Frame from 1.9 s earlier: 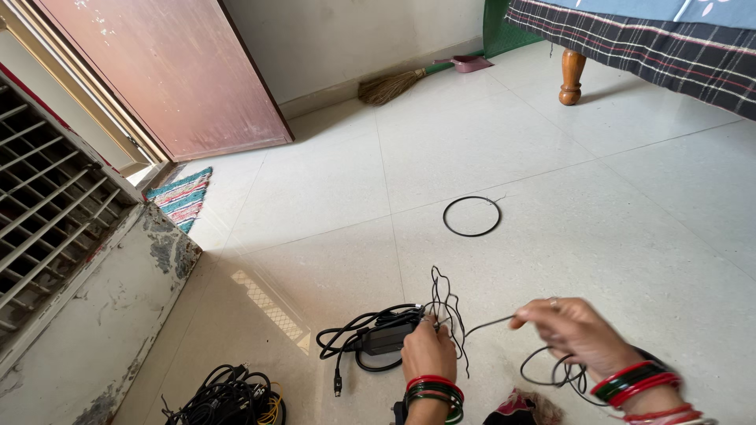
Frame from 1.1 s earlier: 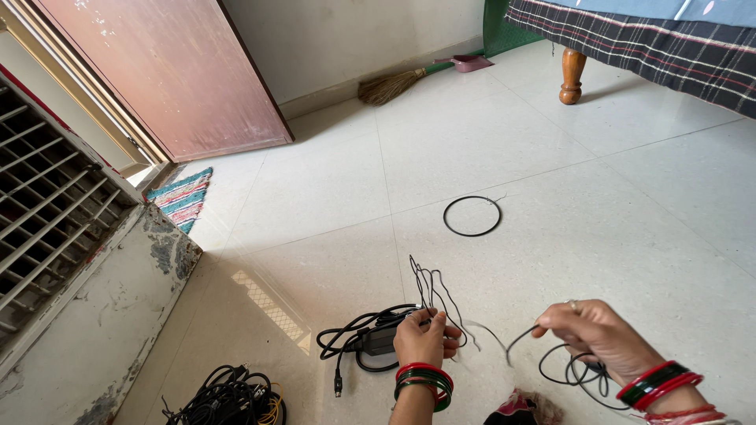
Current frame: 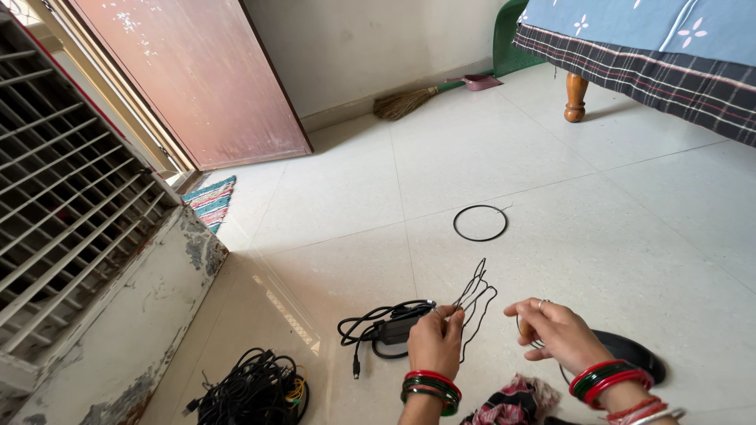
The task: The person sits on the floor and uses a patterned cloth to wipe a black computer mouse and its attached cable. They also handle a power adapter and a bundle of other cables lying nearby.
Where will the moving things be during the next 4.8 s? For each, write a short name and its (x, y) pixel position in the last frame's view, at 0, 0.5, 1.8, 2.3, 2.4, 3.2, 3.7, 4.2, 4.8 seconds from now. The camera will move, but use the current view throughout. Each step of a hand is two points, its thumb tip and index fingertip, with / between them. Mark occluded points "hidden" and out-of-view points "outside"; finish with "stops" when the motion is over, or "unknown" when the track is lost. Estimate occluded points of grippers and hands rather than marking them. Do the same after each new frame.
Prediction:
thin black wire: (476, 301) (480, 305) (454, 357) (503, 352) (507, 353) (547, 342) (541, 328) (529, 351) (545, 366)
left hand: (459, 310)/(456, 312) (464, 321)/(461, 323) (389, 314)/(405, 316) (403, 309)/(385, 314) (425, 345)/(411, 339) (461, 340)/(472, 350) (381, 332)/(395, 348) (431, 346)/(443, 361) (380, 331)/(390, 324)
right hand: (520, 300)/(511, 317) (534, 330)/(521, 339) (545, 368)/(530, 361) (562, 365)/(521, 344) (565, 364)/(519, 342) (503, 379)/(500, 367) (601, 336)/(599, 332) (534, 368)/(531, 355) (588, 346)/(578, 346)

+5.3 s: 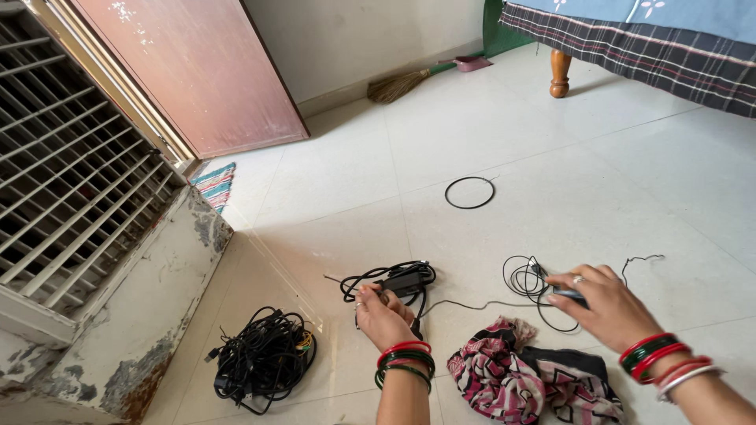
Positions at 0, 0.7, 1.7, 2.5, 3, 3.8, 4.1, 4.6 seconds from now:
thin black wire: (508, 305) (485, 273) (473, 277) (577, 304) (593, 286) (558, 313) (611, 325) (595, 297)
pink and black patterned cloth: (524, 375) (512, 384) (516, 313) (501, 303) (512, 320) (562, 275) (487, 312) (504, 311)
left hand: (362, 284)/(378, 289) (373, 282)/(378, 276) (478, 301)/(483, 289) (464, 272)/(464, 268) (442, 293)/(442, 292) (418, 313)/(431, 305) (431, 303)/(445, 295) (420, 308)/(436, 299)
right hand: (550, 299)/(547, 279) (521, 413)/(493, 381) (500, 317)/(503, 280) (512, 344)/(497, 270) (533, 331)/(508, 276) (586, 271)/(588, 251) (496, 342)/(494, 302) (528, 342)/(509, 292)

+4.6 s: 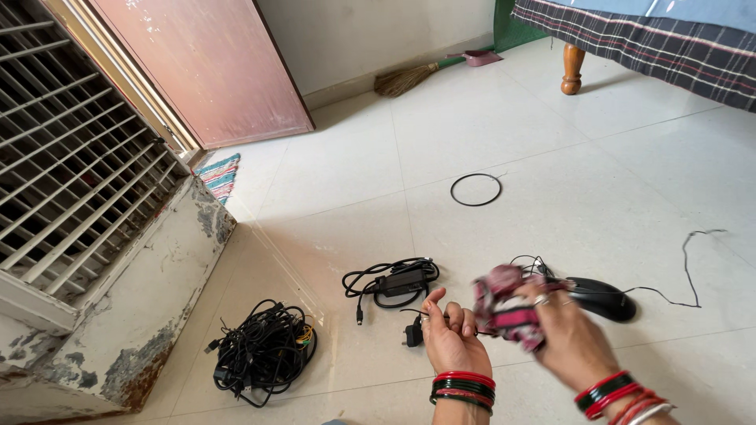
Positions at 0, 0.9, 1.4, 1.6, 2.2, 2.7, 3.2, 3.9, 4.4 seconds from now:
thin black wire: (602, 295) (578, 333) (530, 326) (520, 321) (511, 337) (519, 311) (522, 310) (543, 293) (508, 315)
pink and black patterned cloth: (510, 307) (504, 313) (536, 296) (522, 299) (526, 298) (507, 307) (518, 307) (549, 293) (565, 307)
left hand: (425, 301)/(442, 293) (433, 310)/(462, 298) (427, 292)/(431, 289) (444, 309)/(448, 301) (400, 306)/(419, 296) (458, 307)/(474, 306) (411, 295)/(424, 289) (430, 285)/(446, 281) (462, 276)/(492, 294)
right hand: (533, 339)/(515, 288) (541, 335)/(529, 289) (567, 313)/(581, 267) (545, 318)/(550, 274) (557, 310)/(569, 269) (522, 332)/(526, 285) (541, 322)/(543, 292) (542, 304)/(548, 282) (563, 307)/(574, 286)

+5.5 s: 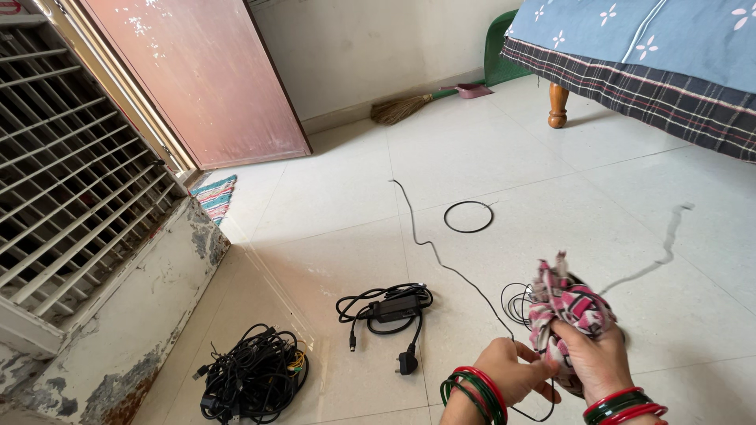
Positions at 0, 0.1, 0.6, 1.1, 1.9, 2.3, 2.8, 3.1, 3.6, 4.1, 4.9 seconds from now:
thin black wire: (510, 334) (513, 340) (501, 322) (501, 326) (522, 280) (529, 372) (498, 349) (475, 342) (431, 402) (387, 385) (397, 391)
pink and black patterned cloth: (567, 316) (546, 321) (536, 334) (541, 324) (555, 313) (585, 301) (551, 316) (567, 303) (559, 313) (573, 308) (605, 303)
left hand: (552, 359)/(548, 379) (550, 373)/(543, 386) (524, 379)/(520, 387) (513, 367)/(510, 368) (524, 360)/(523, 355) (494, 341)/(470, 332) (472, 286)/(487, 298) (502, 293)/(509, 303) (522, 307)/(522, 313) (532, 333)/(534, 335) (543, 333)/(550, 339)
right hand: (554, 320)/(552, 306) (544, 329)/(543, 307) (533, 340)/(531, 322) (543, 330)/(542, 310) (540, 323)/(546, 297) (576, 312)/(588, 281) (550, 330)/(549, 305) (564, 317)/(572, 287) (554, 323)/(545, 311) (561, 315)/(566, 299) (575, 313)/(603, 285)

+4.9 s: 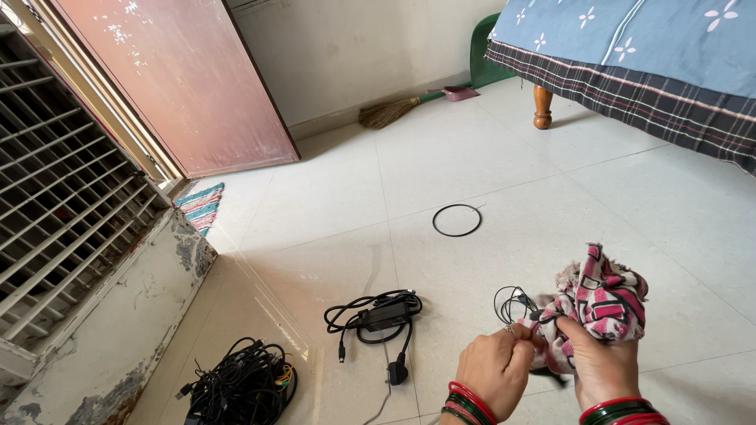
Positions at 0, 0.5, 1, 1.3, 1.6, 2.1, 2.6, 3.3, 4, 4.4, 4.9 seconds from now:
thin black wire: (384, 404) (385, 381) (359, 396) (358, 400) (356, 397) (381, 392) (350, 405) (368, 384) (399, 298) (487, 285) (474, 332)
pink and black patterned cloth: (591, 307) (611, 310) (610, 316) (582, 317) (568, 320) (580, 315) (572, 313) (572, 325) (500, 403) stops
left hand: (528, 340)/(536, 346) (537, 361)/(540, 362) (495, 330)/(499, 333) (512, 341)/(513, 347) (512, 337)/(510, 338) (524, 365)/(519, 368) (519, 373)/(517, 385) (511, 348)/(483, 378) (480, 311)/(476, 332) (480, 270)/(485, 293) (457, 265)/(470, 280)
right hand: (561, 318)/(588, 288) (593, 307)/(614, 283) (593, 311)/(609, 290) (560, 316)/(573, 294) (545, 325)/(561, 297) (554, 320)/(579, 286) (547, 317)/(570, 287) (538, 333)/(571, 304) (514, 325)/(505, 325) (504, 325)/(484, 323) (513, 311)/(480, 319)

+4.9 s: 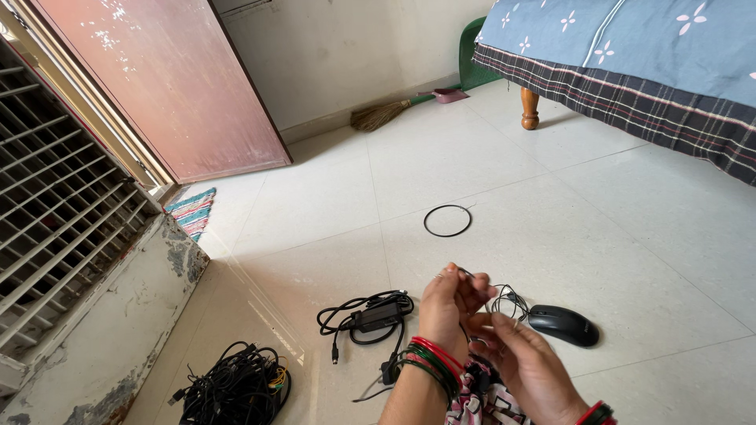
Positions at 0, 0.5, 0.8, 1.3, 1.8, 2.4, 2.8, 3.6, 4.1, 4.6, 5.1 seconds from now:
thin black wire: (465, 331) (476, 318) (534, 298) (509, 309) (464, 333) (506, 266) (495, 268) (451, 321) (443, 321) (529, 295) (568, 285)
left hand: (447, 266)/(460, 280) (419, 251)/(440, 251) (455, 257)/(481, 256) (425, 253)/(462, 251) (421, 255)/(450, 275) (427, 262)/(451, 279) (427, 273)/(446, 287) (412, 284)/(433, 288) (429, 276)/(454, 287) (462, 289)/(485, 293) (527, 360)/(531, 378)
right hand: (503, 310)/(471, 318) (483, 327)/(465, 350) (503, 310)/(480, 306) (505, 316)/(483, 330) (480, 331)/(473, 358) (483, 349)/(480, 345) (491, 359)/(477, 340) (527, 310)/(506, 331) (481, 334)/(494, 378) (538, 302)/(542, 335) (572, 288)/(568, 312)

